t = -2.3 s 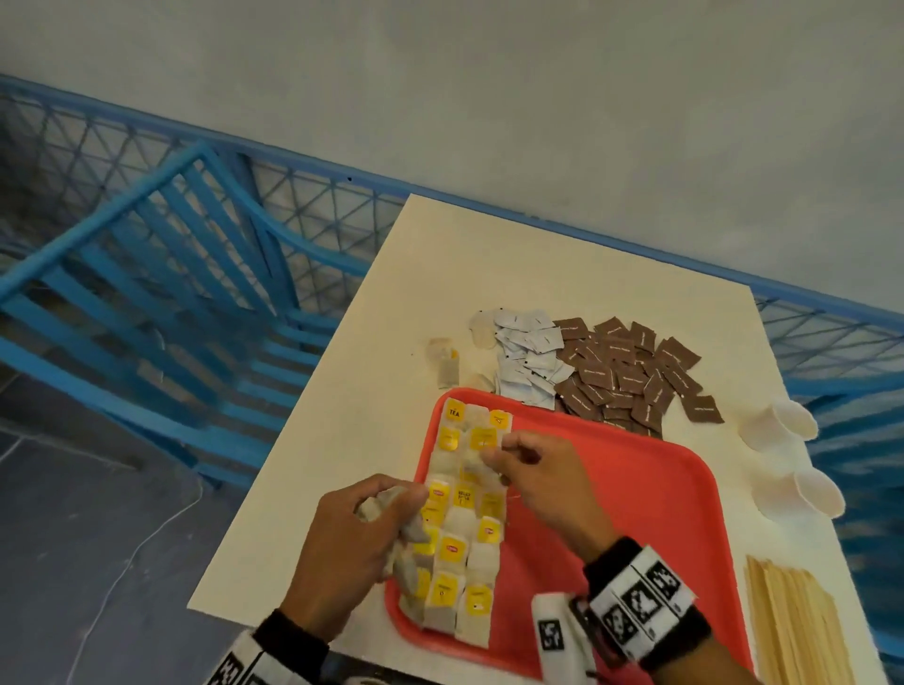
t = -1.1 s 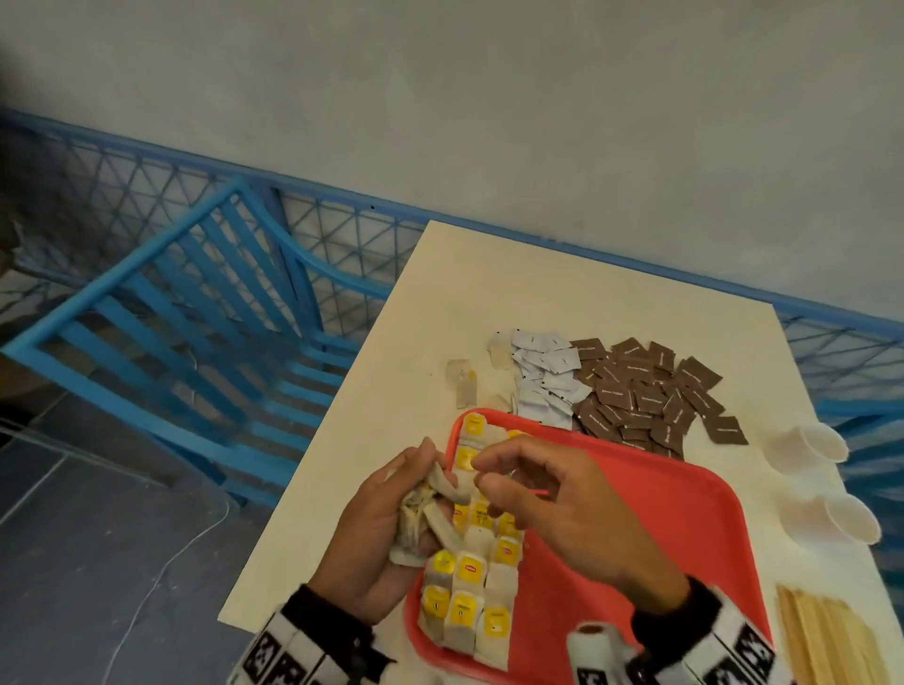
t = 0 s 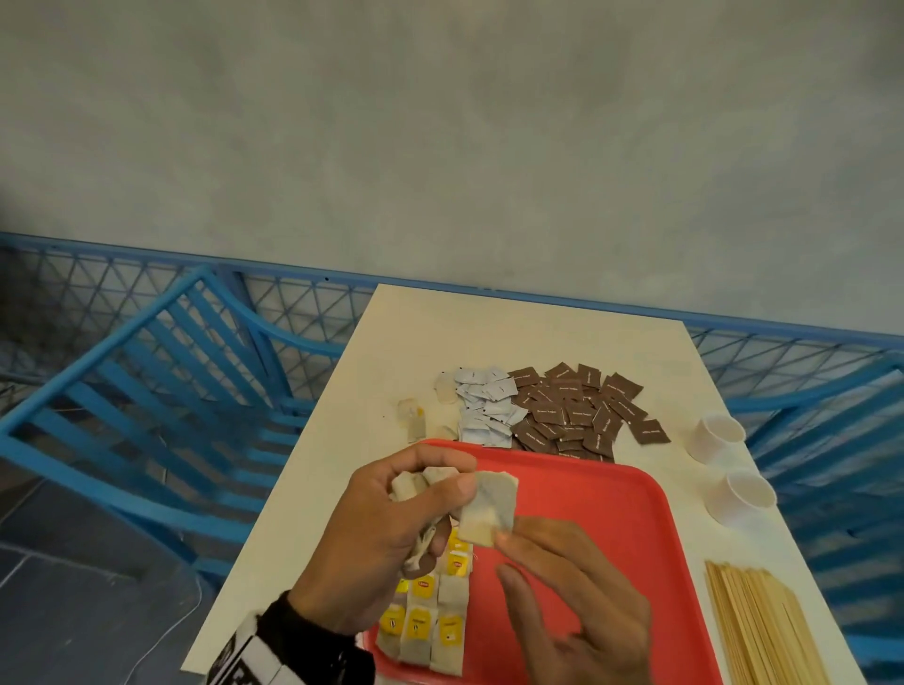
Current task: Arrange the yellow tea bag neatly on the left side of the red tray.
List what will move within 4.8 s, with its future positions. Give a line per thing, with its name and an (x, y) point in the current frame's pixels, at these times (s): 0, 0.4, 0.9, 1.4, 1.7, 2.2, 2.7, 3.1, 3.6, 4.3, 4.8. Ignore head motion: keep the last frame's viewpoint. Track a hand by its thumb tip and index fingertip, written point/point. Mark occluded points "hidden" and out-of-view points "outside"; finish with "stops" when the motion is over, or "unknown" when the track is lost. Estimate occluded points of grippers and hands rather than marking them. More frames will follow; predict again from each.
bunch of tea bags: (418, 511) (428, 533) (412, 522) (509, 509) (433, 471) (431, 480) (428, 484) (418, 470) (382, 480) (355, 526) (348, 540)
tea bag with loose yellow tag: (489, 507) (499, 563) (551, 521) (544, 489) (498, 472) (503, 473) (494, 469) (475, 452) (427, 468) (442, 444) (440, 452)
left hand: (482, 489)/(475, 473) (491, 515)/(492, 506) (406, 464)/(443, 447) (591, 505)/(599, 461) (494, 442)/(508, 454) (496, 452)/(493, 468) (485, 448)/(491, 436) (464, 437)/(474, 440) (432, 466)/(430, 461) (377, 478)/(385, 490) (367, 489)/(377, 502)
right hand: (503, 563)/(498, 539) (518, 532)/(505, 528) (577, 489)/(559, 494) (575, 450)/(565, 462) (562, 445)/(534, 449) (505, 500)/(504, 509) (508, 456)/(504, 455) (490, 439)/(488, 443) (443, 458)/(440, 464) (449, 449)/(450, 456) (456, 453)/(460, 462)

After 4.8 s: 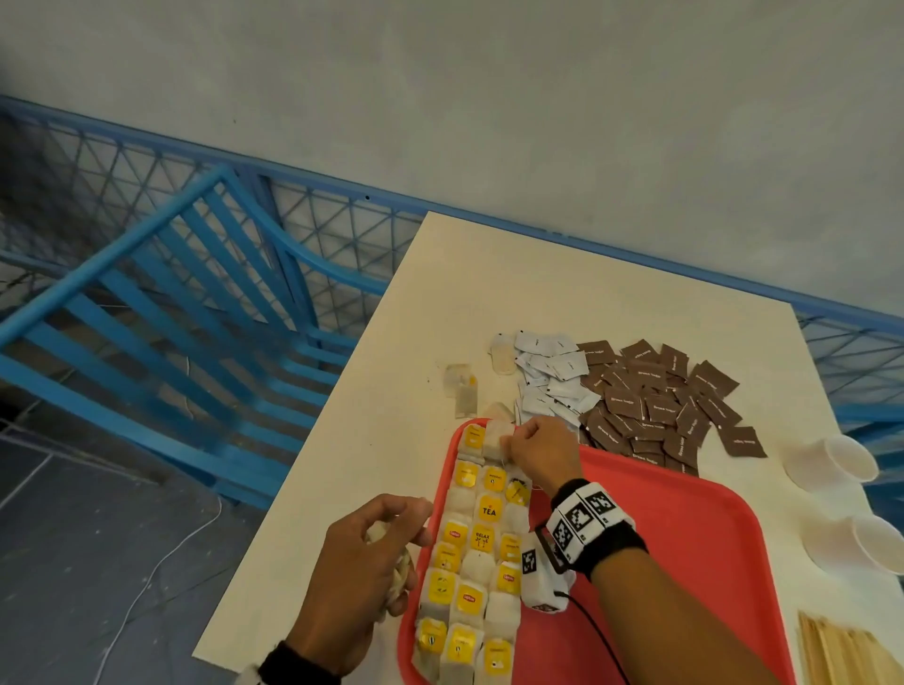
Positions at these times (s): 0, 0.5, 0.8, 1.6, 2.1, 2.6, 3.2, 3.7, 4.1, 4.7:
bunch of tea bags: (395, 565) (391, 540) (403, 489) (420, 376) (433, 526) (456, 541) (389, 566) (390, 577) (435, 624) (480, 616)
tea bag with loose yellow tag: (497, 438) (497, 442) (496, 451) (498, 408) (487, 558) (513, 549) (501, 446) stops
white tagless tea bag: (552, 589) (552, 589) (552, 589) (552, 589) (552, 589) (552, 589) (551, 588) (549, 587) (548, 587) (591, 602)
left hand: (422, 501)/(432, 517) (430, 493)/(436, 509) (458, 475)/(454, 456) (504, 364)/(494, 401) (481, 532)/(470, 554) (507, 534)/(501, 540) (427, 534)/(432, 548) (419, 519)/(429, 528) (477, 563)/(481, 574) (541, 612)/(540, 602)
right hand: (514, 441)/(519, 453) (510, 428)/(502, 430) (523, 425)/(526, 431) (602, 572)/(529, 570) (511, 580)/(531, 570) (518, 529)/(529, 519) (501, 443)/(507, 451) (527, 435)/(539, 452) (545, 595)/(555, 584) (588, 586)/(590, 574)

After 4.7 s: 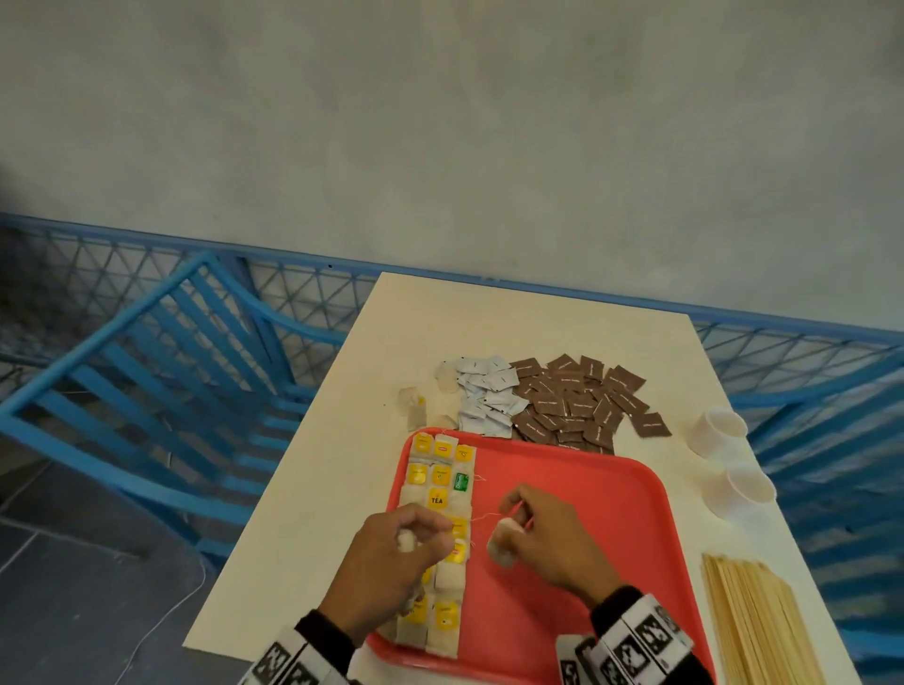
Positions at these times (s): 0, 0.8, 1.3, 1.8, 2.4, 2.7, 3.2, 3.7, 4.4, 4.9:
bunch of tea bags: (407, 542) (451, 590) (457, 495) (437, 490) (423, 483) (393, 519) (346, 561) (379, 535) (447, 574) (443, 564)
white tagless tea bag: (504, 540) (521, 539) (539, 508) (506, 463) (485, 448) (460, 477) (462, 448) stops
left hand: (452, 534)/(452, 528) (516, 516)/(531, 547) (523, 497)/(513, 500) (489, 463)/(480, 466) (475, 460)/(469, 468) (438, 499)/(435, 501) (383, 515)/(388, 534) (378, 458)/(410, 483) (436, 502)/(474, 507) (451, 477)/(462, 504)
right hand: (505, 531)/(503, 520) (535, 527)/(525, 517) (538, 482)/(545, 464) (510, 486)/(511, 483) (492, 455)/(492, 467) (469, 488)/(466, 497) (463, 456)/(474, 467) (435, 511)/(449, 505) (459, 613)/(435, 575) (476, 488)/(467, 499)

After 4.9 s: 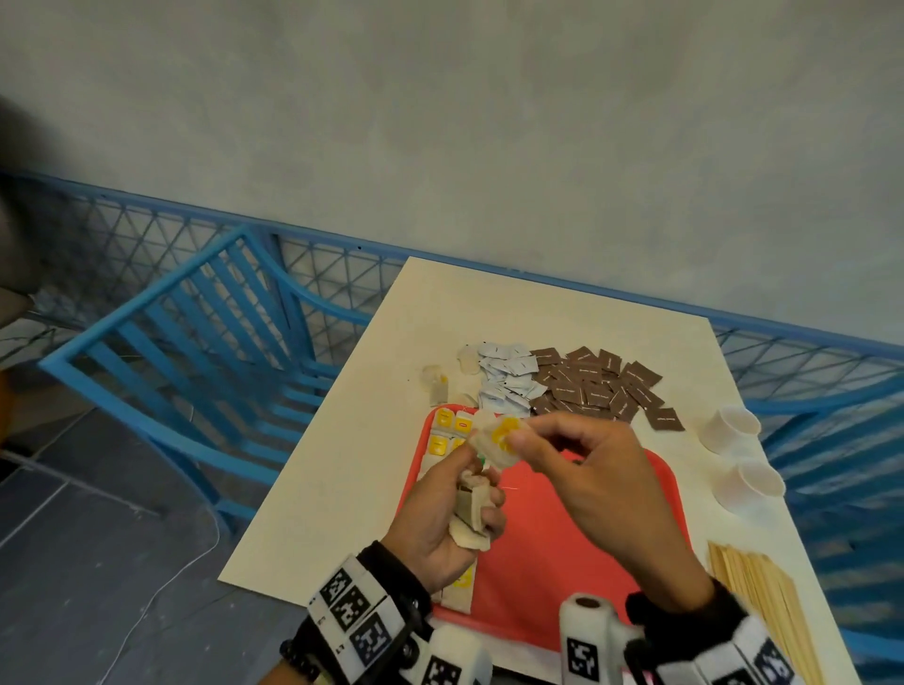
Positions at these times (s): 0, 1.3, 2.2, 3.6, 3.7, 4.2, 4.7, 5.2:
bunch of tea bags: (472, 511) (473, 384) (385, 460) (434, 481) (455, 491) (489, 501) (500, 538) (487, 539)
tea bag with yellow tag: (497, 439) (533, 358) (449, 464) (441, 434) stops
tea bag with yellow and red tag: hidden hidden hidden hidden hidden (540, 477) (536, 473) (507, 493)
left hand: (483, 435)/(492, 459) (531, 389)/(518, 371) (420, 444)/(421, 456) (440, 420)/(458, 439) (463, 434)/(476, 451) (497, 467)/(500, 459) (543, 486)/(552, 493) (517, 491)/(523, 481)
right hand: (514, 437)/(505, 445) (542, 344)/(531, 345) (451, 466)/(458, 474) (462, 464)/(465, 461) (467, 489)/(485, 482) (552, 475)/(551, 485) (548, 446)/(548, 440) (505, 512)/(488, 487)

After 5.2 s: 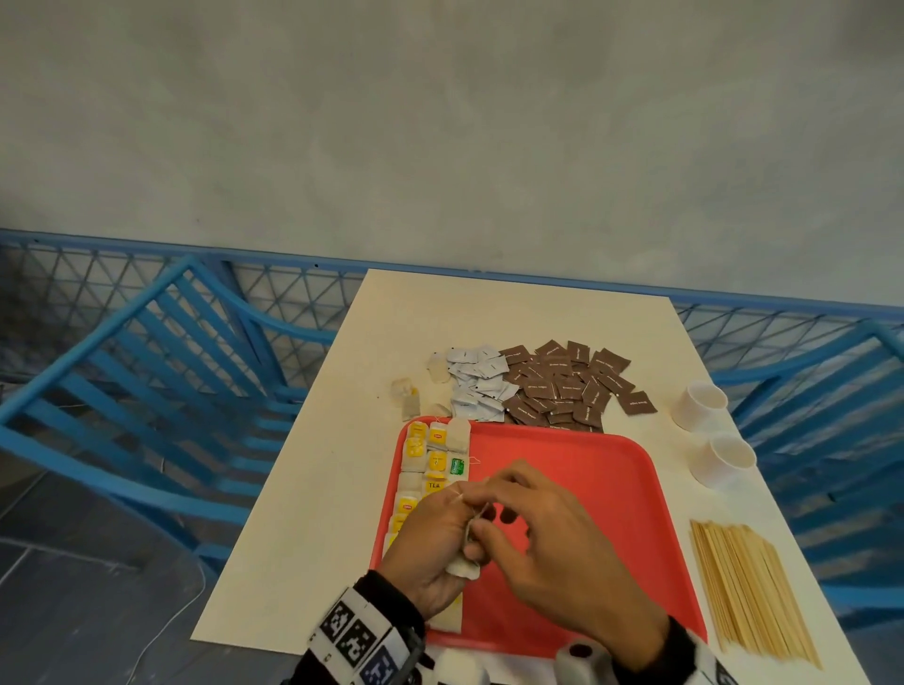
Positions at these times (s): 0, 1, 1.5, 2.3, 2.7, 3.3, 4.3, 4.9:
bunch of tea bags: (465, 558) (446, 533) (423, 539) (485, 475) (459, 480) hidden (354, 509) (351, 506)
tea bag with yellow and red tag: (477, 508) (461, 520) (470, 492) (527, 482) (511, 479) (485, 466) (439, 451) (431, 449)
left hand: (490, 503)/(495, 492) (488, 538)/(487, 549) (453, 478)/(454, 496) (541, 476)/(544, 480) (509, 470)/(515, 493) (469, 460)/(479, 482) (391, 482)/(397, 495) (344, 435)/(384, 458)
right hand: (475, 531)/(455, 507) (473, 516)/(468, 541) (530, 461)/(506, 488) (547, 417)/(522, 395) (581, 390)/(564, 383) (497, 458)/(495, 455) (446, 452)/(450, 462) (431, 440)/(451, 435)

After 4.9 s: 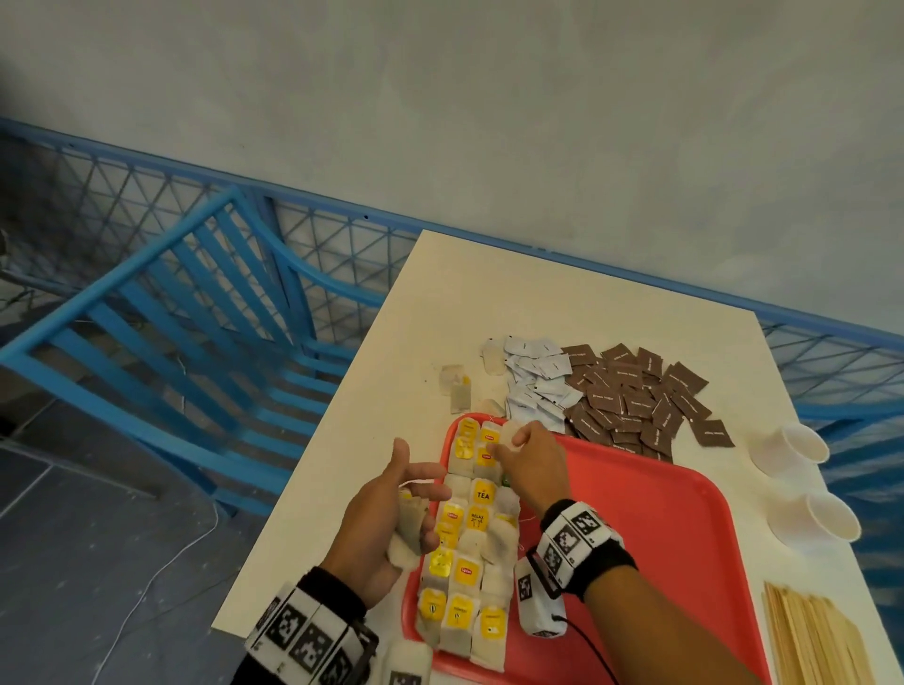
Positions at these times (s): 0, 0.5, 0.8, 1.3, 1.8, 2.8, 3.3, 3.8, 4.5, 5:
bunch of tea bags: (407, 527) (517, 531) (547, 548) (568, 575) (578, 508) (559, 495) (512, 502) (474, 488) (411, 496) (435, 508)
tea bag with yellow tag: hidden hidden (566, 572) (646, 527) (654, 512) (645, 493) (570, 492) (528, 476) (519, 461) (513, 468)
left hand: (405, 442)/(446, 473) (521, 449)/(554, 477) (584, 522)/(588, 502) (600, 506)/(611, 542) (668, 513)/(646, 523) (649, 507)/(620, 486) (579, 499)/(570, 510) (529, 491)/(526, 470) (450, 472)/(456, 488) (427, 439)/(472, 467)
right hand: (488, 447)/(513, 446) (558, 601)/(521, 559) (599, 593)/(591, 588) (671, 519)/(672, 537) (681, 493)/(678, 488) (657, 487)/(651, 499) (587, 493)/(581, 478) (532, 474)/(527, 471) (521, 473)/(523, 483) (511, 470)/(545, 466)

